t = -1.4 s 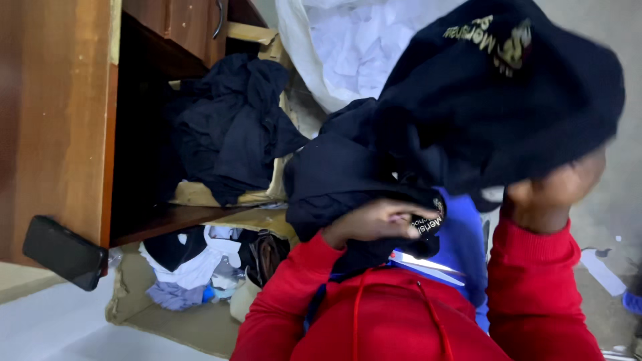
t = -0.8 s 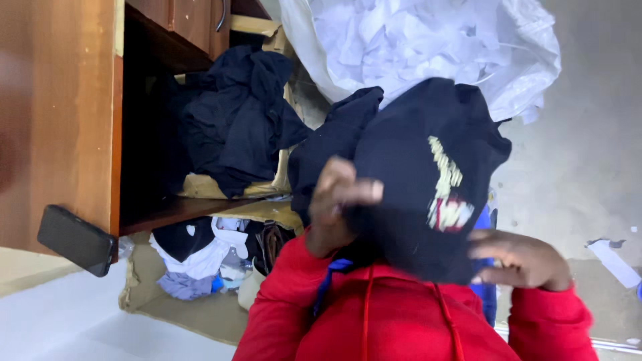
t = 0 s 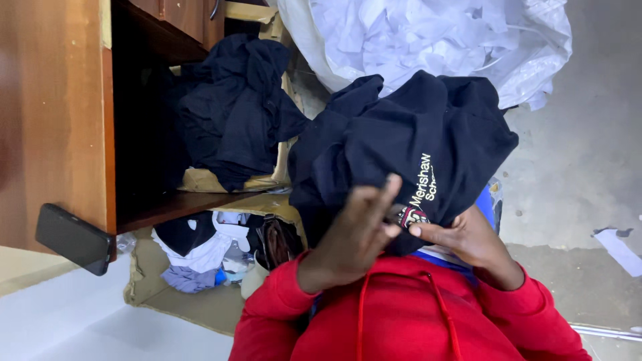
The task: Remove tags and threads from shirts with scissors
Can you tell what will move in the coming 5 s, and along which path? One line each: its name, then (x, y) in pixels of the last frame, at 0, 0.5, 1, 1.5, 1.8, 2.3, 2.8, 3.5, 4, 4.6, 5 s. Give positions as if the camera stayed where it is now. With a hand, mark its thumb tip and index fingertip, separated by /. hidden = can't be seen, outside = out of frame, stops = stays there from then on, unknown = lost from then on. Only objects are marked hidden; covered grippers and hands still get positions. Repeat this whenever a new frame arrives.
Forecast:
small pink thread snips: (393, 214) (402, 204) (400, 209) (402, 212) (392, 195) (403, 209) (345, 181) (397, 217) (364, 137) (411, 218) (405, 213)
left hand: (388, 219)/(389, 175) (398, 216)/(407, 193) (399, 219)/(411, 197) (404, 217)/(414, 198) (395, 205)/(399, 176) (428, 226)/(412, 192) (370, 172)/(374, 172) (415, 220)/(414, 220) (358, 147)/(369, 149) (410, 206)/(425, 205) (416, 214)/(417, 215)
right hand: (411, 227)/(404, 193) (437, 214)/(431, 205) (437, 218)/(433, 213) (434, 206)/(428, 206) (421, 226)/(407, 213) (421, 228)/(419, 206) (419, 233)/(417, 210) (433, 232)/(431, 223) (437, 232)/(430, 238) (437, 233)/(441, 241) (440, 227)/(438, 236)

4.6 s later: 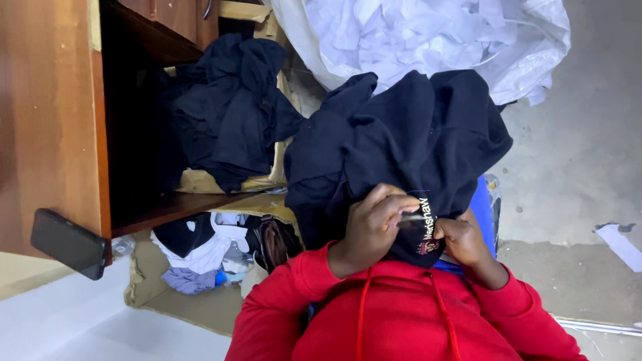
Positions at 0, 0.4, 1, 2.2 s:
small pink thread snips: (406, 219) (400, 213) (361, 196) (400, 201)
left hand: (406, 206)/(421, 205) (411, 215)/(412, 216) (392, 192)/(392, 177) (410, 195)/(412, 196)
right hand: (436, 232)/(440, 241) (439, 226)/(437, 236) (437, 217)/(432, 186) (433, 194)/(428, 175)

